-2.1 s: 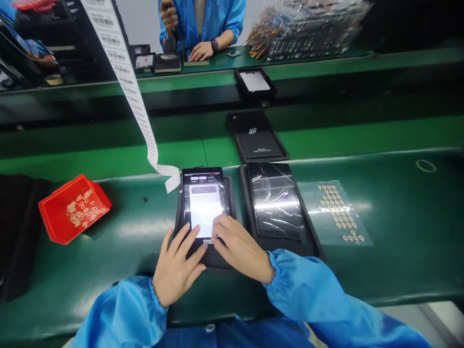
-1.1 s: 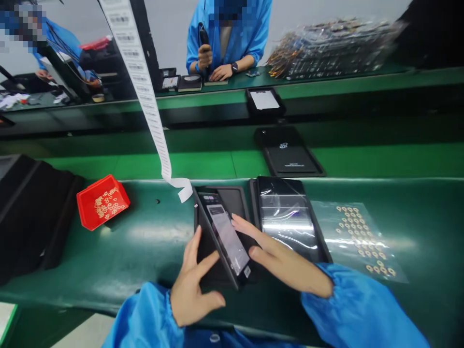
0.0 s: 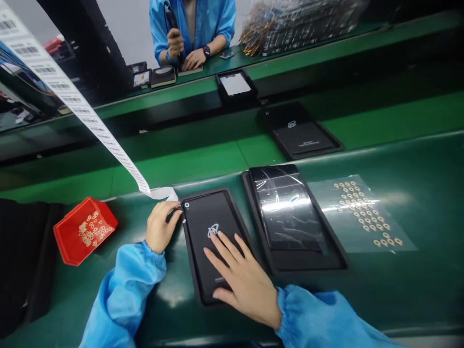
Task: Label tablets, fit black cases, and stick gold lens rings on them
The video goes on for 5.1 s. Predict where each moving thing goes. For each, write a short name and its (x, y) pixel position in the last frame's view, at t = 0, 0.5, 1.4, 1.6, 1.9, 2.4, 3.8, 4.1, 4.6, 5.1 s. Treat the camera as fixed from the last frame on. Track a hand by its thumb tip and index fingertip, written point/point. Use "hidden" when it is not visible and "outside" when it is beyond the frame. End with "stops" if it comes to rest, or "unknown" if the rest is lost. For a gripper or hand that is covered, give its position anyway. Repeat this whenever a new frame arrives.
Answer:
black tablet: (216, 242) (224, 266) (221, 265) (221, 259) (224, 262) (224, 262) (224, 262) (224, 262) (224, 262) (217, 259)
gold lens ring: hidden hidden hidden hidden hidden (345, 196) (200, 272) (184, 284) (192, 218) (192, 219)
left hand: (180, 210)/(181, 205) (190, 220)/(190, 222) (190, 224)/(193, 222) (191, 219)/(190, 220) (191, 218)/(187, 215) (168, 213)/(169, 218) (198, 272)/(201, 279) (142, 256)/(148, 259) (178, 236)/(189, 229) (181, 232)/(193, 222)
right hand: (214, 290)/(204, 252) (224, 324)/(211, 276) (220, 321)/(208, 276) (243, 333)/(222, 286) (385, 207)/(367, 207) (353, 195)/(351, 198) (203, 271)/(201, 278) (188, 274)/(189, 278) (197, 215)/(196, 220) (196, 214)/(189, 213)

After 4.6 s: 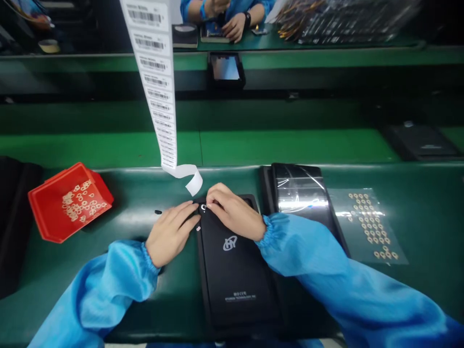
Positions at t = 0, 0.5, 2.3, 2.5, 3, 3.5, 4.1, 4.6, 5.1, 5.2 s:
black tablet: (233, 259) (232, 254) hidden (461, 103) stops
black tray case: (235, 263) (235, 263) hidden (461, 115) stops
black tablet: (304, 203) (304, 203) (304, 203) (305, 210) (253, 274) (255, 282) (297, 336) stops
black tray case: (303, 213) (303, 213) (303, 213) (303, 224) (254, 278) (257, 286) (299, 340) stops
white barcode label strip: (158, 87) (158, 87) (158, 87) (158, 87) (158, 87) outside outside outside (133, 2) outside
left hand: (186, 224)/(199, 217) (189, 219)/(203, 210) (277, 279)/(295, 251) (298, 282)/(311, 245) (247, 334)/(255, 319) (176, 178)/(174, 175) (216, 244)/(223, 221) (227, 255)/(231, 247) (225, 259)/(238, 256) (230, 263)/(236, 253)
right hand: (210, 203)/(210, 208) (208, 201)/(201, 199) unknown

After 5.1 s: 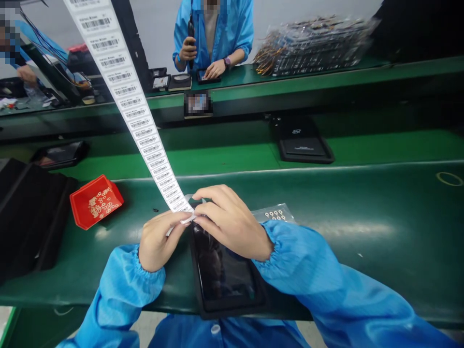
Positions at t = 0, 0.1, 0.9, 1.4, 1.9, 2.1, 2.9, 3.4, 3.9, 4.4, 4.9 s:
black tablet: (223, 263) (223, 263) (219, 247) (220, 249) (294, 242) (289, 242) (222, 244) (223, 247) (222, 248) stops
black tray case: (225, 266) (225, 266) (219, 251) (220, 253) (277, 259) (234, 260) (223, 249) stops
small barcode label: (188, 219) (188, 219) (229, 294) (230, 291) hidden hidden hidden hidden hidden hidden hidden
left hand: (186, 222)/(191, 218) (187, 223)/(190, 216) (222, 315)/(224, 300) (186, 296)/(188, 268) (297, 274)/(250, 221) (220, 271)/(207, 237) (176, 211)/(183, 207) (197, 208)/(198, 206) stops
right hand: (197, 215)/(196, 217) (196, 216)/(197, 220) (236, 286)/(235, 292) (255, 277)/(249, 256) (309, 254)/(269, 242) (307, 242)/(285, 225) (212, 272)/(207, 245) (211, 285)/(208, 254) (214, 284)/(209, 255) (212, 285)/(208, 255) (214, 288)/(209, 255)

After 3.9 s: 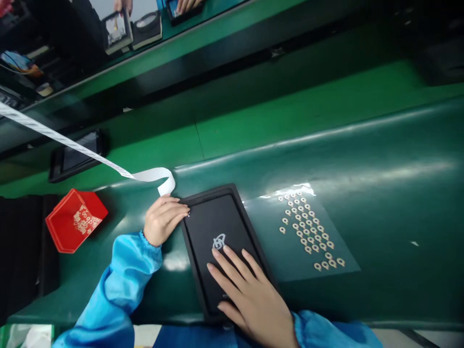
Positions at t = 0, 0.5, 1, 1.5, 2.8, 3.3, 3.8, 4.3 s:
gold lens ring: hidden hidden hidden (283, 227) (196, 281) (177, 218) (185, 215) hidden
left hand: (185, 213)/(188, 211) (184, 214)/(184, 214) (185, 215)/(188, 213) (150, 212)/(147, 204) (193, 282)/(198, 290) (79, 229)/(76, 239) (172, 229)/(186, 217) (177, 227)/(190, 212)
right hand: (215, 301)/(206, 267) (214, 302)/(206, 267) (216, 305)/(207, 267) (288, 228)/(281, 228) (200, 283)/(198, 293) (179, 218)/(181, 225) (186, 210)/(186, 216) (229, 221)/(220, 211)

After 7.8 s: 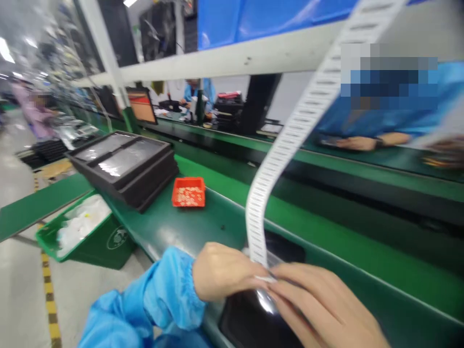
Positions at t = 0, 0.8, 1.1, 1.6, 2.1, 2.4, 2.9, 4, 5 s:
black tablet: (265, 290) (265, 290) (265, 290) (267, 277) (263, 282) (262, 277) (318, 306) (260, 303) (266, 313)
white barcode label strip: (301, 126) (307, 135) (253, 147) (307, 174) stops
small barcode label: (265, 279) (266, 264) (295, 290) (276, 312) (279, 313) (279, 313) hidden hidden hidden
left hand: (269, 287)/(269, 278) (262, 283)/(256, 262) (222, 235)/(222, 219) (261, 328)/(265, 313) (235, 288)/(241, 261) (254, 287)/(258, 260) (309, 344)/(320, 307) (261, 236)/(264, 236) (274, 249)/(285, 251)

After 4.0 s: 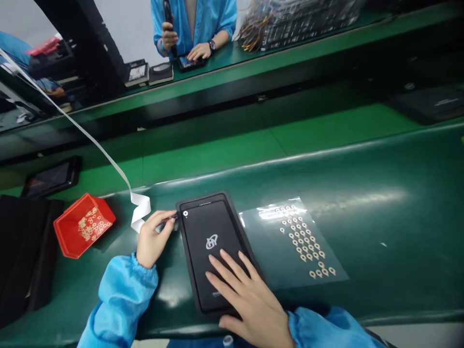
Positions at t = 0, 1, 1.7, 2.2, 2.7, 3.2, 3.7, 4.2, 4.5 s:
black tablet: (215, 251) (219, 260) (231, 265) (232, 265) (234, 264) (231, 261) (238, 254) stops
left hand: (173, 220)/(177, 215) (191, 216)/(198, 211) (196, 220)/(197, 220) (201, 218)/(202, 219) (199, 234)/(206, 221) (199, 217)/(199, 220) (201, 214)/(202, 211) (204, 216)/(204, 212) (187, 213)/(192, 214)
right hand: (224, 319)/(206, 276) (255, 310)/(222, 278) (263, 318)/(240, 289) (260, 313)/(240, 289) (273, 301)/(240, 286) (255, 315)/(238, 285) (295, 276)/(277, 261) (308, 221)/(303, 225) (307, 221)/(304, 224)

